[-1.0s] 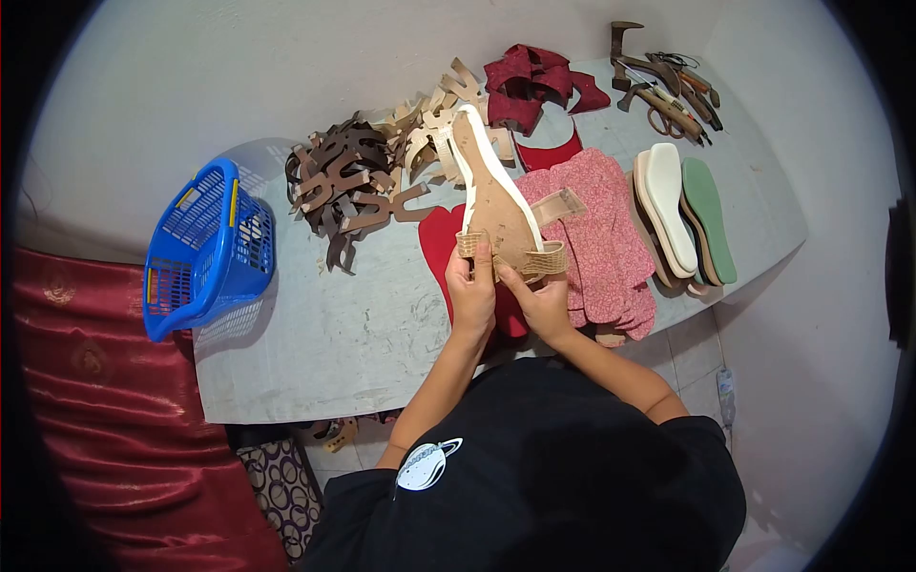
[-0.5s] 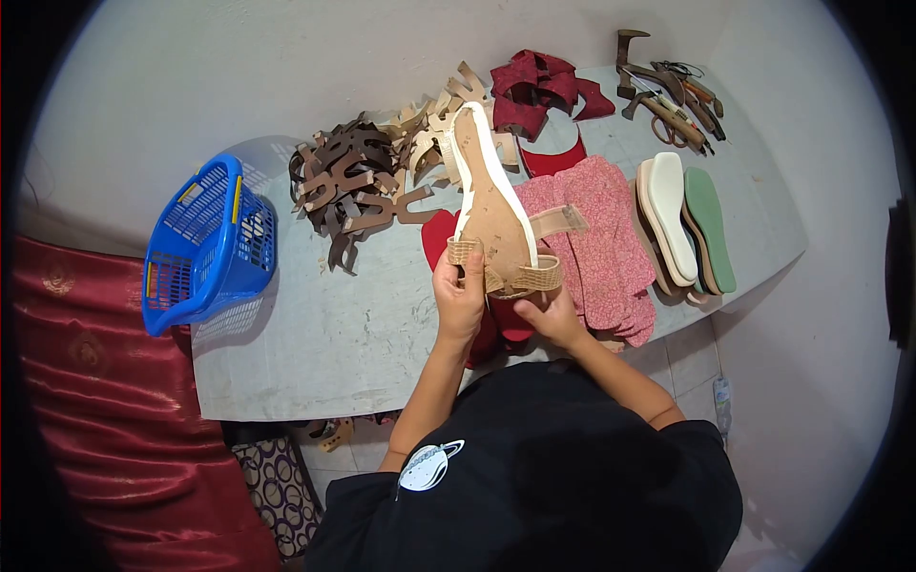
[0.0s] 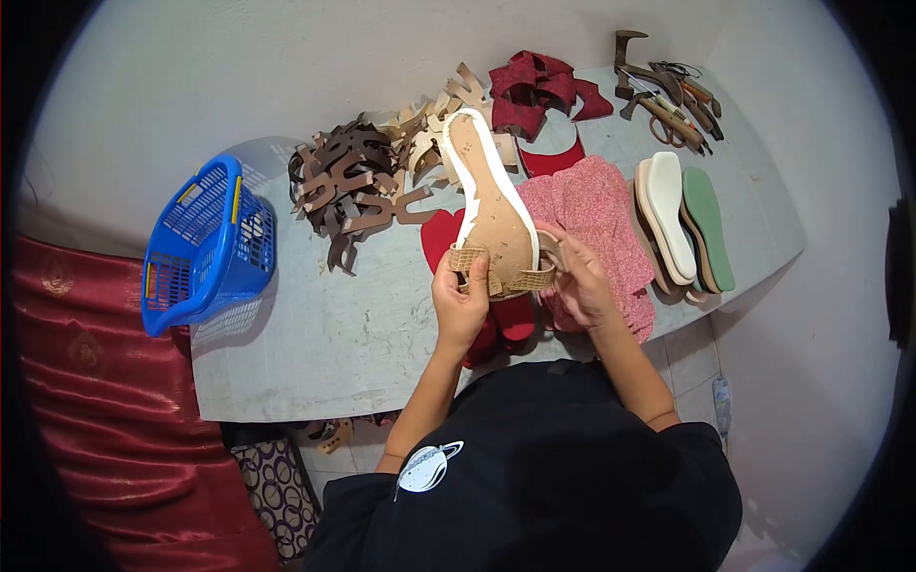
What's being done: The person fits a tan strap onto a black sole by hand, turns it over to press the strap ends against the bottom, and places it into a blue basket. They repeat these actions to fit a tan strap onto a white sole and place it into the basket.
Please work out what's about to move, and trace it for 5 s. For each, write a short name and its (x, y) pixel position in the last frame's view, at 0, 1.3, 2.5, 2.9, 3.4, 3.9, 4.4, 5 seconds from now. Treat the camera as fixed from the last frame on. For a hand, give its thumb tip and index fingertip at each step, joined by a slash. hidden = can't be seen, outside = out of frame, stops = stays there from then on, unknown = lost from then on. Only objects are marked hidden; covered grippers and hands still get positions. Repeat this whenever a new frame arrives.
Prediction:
white sole with tan woven strap: (491, 209) (491, 201) (473, 201) (462, 203) (458, 198) (446, 207) (427, 300) (462, 350)
left hand: (485, 257)/(483, 248) (488, 258)/(482, 255) (471, 252)/(469, 240) (472, 256)/(469, 243) (488, 262)/(480, 243) (492, 256)/(472, 231) (488, 301)/(496, 255) (462, 288)/(492, 269)
right hand: (565, 240)/(535, 223) (518, 254)/(519, 233) (529, 261)/(528, 223) (486, 288)/(489, 250) (509, 278)/(511, 247) (507, 264)/(512, 239) (539, 286)/(538, 263) (545, 291)/(539, 295)

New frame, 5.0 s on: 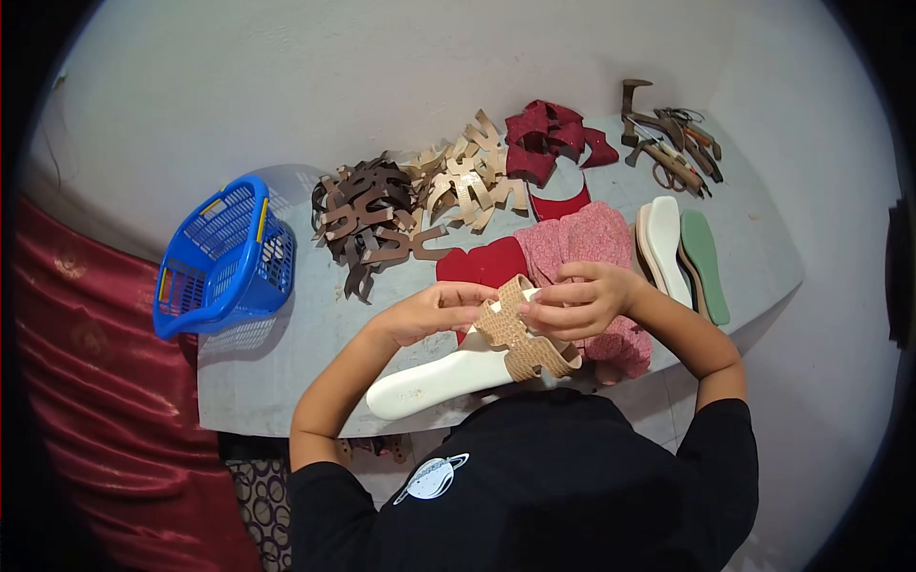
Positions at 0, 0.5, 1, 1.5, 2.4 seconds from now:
white sole with tan woven strap: (474, 366) (451, 370) (336, 349) (222, 309) (253, 252)
left hand: (476, 311)/(503, 298) (462, 364)/(471, 293) (330, 339)/(319, 308) (215, 303)/(203, 288) (255, 259)/(259, 247)
right hand: (548, 316)/(543, 319) (503, 295)/(495, 302) (362, 265)/(348, 254) (226, 339)/(232, 310) (224, 280)/(225, 274)

